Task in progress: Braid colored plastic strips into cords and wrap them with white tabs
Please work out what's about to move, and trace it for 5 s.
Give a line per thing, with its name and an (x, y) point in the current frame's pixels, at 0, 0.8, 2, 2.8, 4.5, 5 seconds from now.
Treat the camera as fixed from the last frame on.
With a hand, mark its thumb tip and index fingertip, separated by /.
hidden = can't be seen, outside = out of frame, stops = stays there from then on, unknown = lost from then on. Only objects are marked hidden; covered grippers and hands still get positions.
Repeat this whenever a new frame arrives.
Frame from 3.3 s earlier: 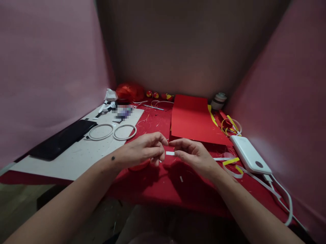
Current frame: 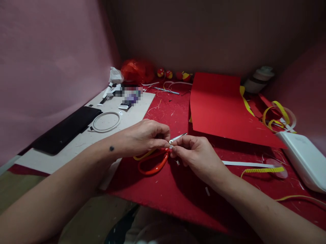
scissors with red and yellow handles: (159, 157) (159, 157) (159, 157) (159, 157) hidden (141, 207)
thin white tape roll: (149, 121) (153, 124) (154, 124) (150, 123) (152, 132) (152, 132)
long yellow and white plastic strip: (255, 167) (252, 166) (252, 165) (250, 166) (261, 177) (264, 178)
right hand: (172, 148)/(168, 151) (173, 148)/(169, 151) (173, 149)/(172, 153) (173, 150)/(171, 153) (177, 149)/(178, 152) (180, 147)/(183, 148)

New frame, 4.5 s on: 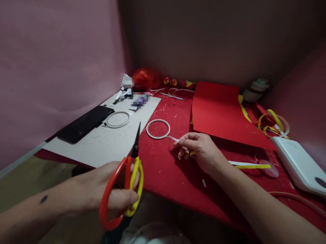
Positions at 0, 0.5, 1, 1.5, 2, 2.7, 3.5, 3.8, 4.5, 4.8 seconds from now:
scissors with red and yellow handles: hidden (148, 183) (153, 181) (154, 177) (155, 175) (148, 181) (154, 178) (156, 177) (160, 164) (160, 164)
thin white tape roll: (158, 129) (158, 129) (158, 129) (158, 129) (158, 129) (158, 129) (158, 129) (158, 129) (148, 121) (111, 125)
long yellow and white plastic strip: (247, 165) (248, 166) (249, 168) (249, 168) (249, 167) (257, 174) (256, 173) (259, 174) (267, 174) (270, 176)
small white tape tab: hidden hidden hidden hidden hidden (184, 140) (180, 140) (183, 137) (189, 135) (188, 137)
right hand: (179, 143)/(179, 146) (181, 141)/(184, 142) (180, 143)/(184, 144) (181, 143)/(184, 144) (182, 142)/(185, 144) (185, 141)/(191, 142) (180, 140)/(184, 141) (183, 138)/(188, 139) (189, 136)/(193, 137) (189, 138)/(192, 140)

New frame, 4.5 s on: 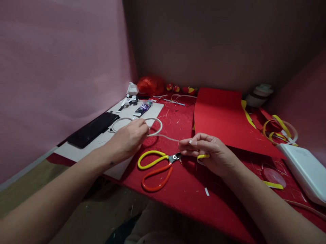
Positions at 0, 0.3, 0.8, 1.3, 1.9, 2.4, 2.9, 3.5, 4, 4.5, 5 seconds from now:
thin white tape roll: (151, 127) (117, 131) (109, 138) stops
long yellow and white plastic strip: (271, 184) (274, 187) (281, 190) (309, 199) outside (321, 198) (316, 194) (312, 191) (310, 192) (306, 192) (306, 193)
small white tape tab: (191, 142) (190, 143) (192, 145) (203, 147) (216, 145) (214, 146) (212, 147) (211, 147) stops
left hand: (145, 134)/(147, 137) (119, 140)/(117, 141) (113, 146)/(110, 149) (211, 153)/(200, 156) (218, 147)/(211, 153) (219, 147)/(209, 154) (212, 149)/(207, 154) (211, 147)/(207, 153) (207, 146)/(209, 148) (206, 144)/(205, 146) (204, 144)/(205, 148)
right hand: (191, 143)/(195, 144) (191, 145)/(194, 146) (192, 147)/(196, 150) (203, 151)/(204, 154) (219, 150)/(217, 149) (216, 150)/(217, 152) (214, 150)/(214, 153) (214, 150)/(214, 153) (212, 149)/(214, 153) (211, 148)/(210, 152) (210, 147)/(211, 151)

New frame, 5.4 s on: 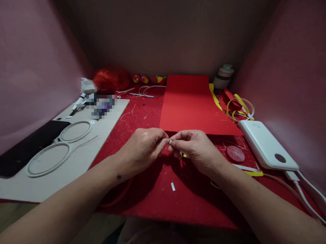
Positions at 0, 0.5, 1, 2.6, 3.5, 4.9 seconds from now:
long yellow and white plastic strip: (251, 172) (249, 172) (249, 172) (250, 170) (229, 165) (269, 178)
curved yellow and white plastic strip: (240, 103) (240, 103) (240, 103) (240, 103) (250, 92) (105, 96)
small white tape tab: (170, 142) (170, 143) (170, 143) hidden (164, 137) (176, 132)
left hand: (166, 140)/(168, 145) (166, 141)/(168, 146) (167, 140)/(169, 147) (213, 124)/(215, 132) (257, 89)/(250, 93) (148, 126)/(157, 130)
right hand: (169, 142)/(172, 147) (169, 145)/(170, 148) (170, 145)/(171, 147) (171, 143)/(174, 146) (162, 141)/(168, 141) (183, 134)/(183, 133)

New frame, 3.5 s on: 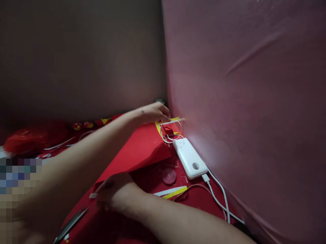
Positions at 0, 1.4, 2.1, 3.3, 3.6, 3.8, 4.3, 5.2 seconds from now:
long yellow and white plastic strip: (172, 192) (157, 210) (154, 214) (157, 205) (156, 205) (157, 205) (158, 205) (155, 206)
curved yellow and white plastic strip: (168, 123) outside (38, 205) (17, 214) (21, 212) (23, 212) (22, 216) (19, 217)
small white tape tab: (93, 196) (91, 193) (86, 207) (92, 208) (92, 210) (93, 210) (91, 212) (89, 217)
left hand: (168, 122)/(167, 124) (53, 200)/(71, 197) (85, 208)/(93, 215) (89, 210)/(90, 221) (90, 212)/(89, 225) (90, 212)/(89, 224) (91, 215)/(75, 236) (83, 223)/(89, 227)
right hand: (93, 201)/(97, 200) (95, 193)/(101, 189) (87, 210)/(91, 208) (96, 210)/(94, 211) (94, 211)/(93, 214) (95, 211)/(93, 215) (97, 213)/(93, 216) (99, 216)/(92, 222)

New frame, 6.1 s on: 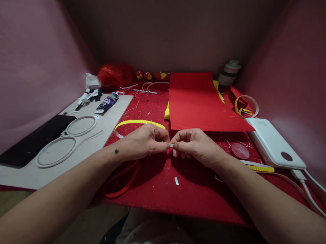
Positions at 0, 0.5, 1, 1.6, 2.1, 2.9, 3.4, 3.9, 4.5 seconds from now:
long yellow and white plastic strip: (256, 167) (255, 168) (253, 166) (254, 166) (254, 165) (252, 165) (252, 165) (252, 165) (248, 163)
left hand: (168, 147)/(166, 152) (171, 147)/(166, 153) (170, 145)/(164, 150) (168, 147)/(167, 153) (167, 148)/(166, 154) (166, 147)/(166, 151) (167, 147)/(168, 152) (168, 147)/(168, 152) (168, 141)/(165, 144)
right hand: (173, 147)/(172, 150) (172, 147)/(173, 149) (174, 145)/(173, 147) (173, 147)/(173, 149) (173, 147)/(173, 150) (173, 146)/(173, 148) (172, 146)/(172, 148) (175, 147)/(175, 150) (172, 142)/(169, 142)

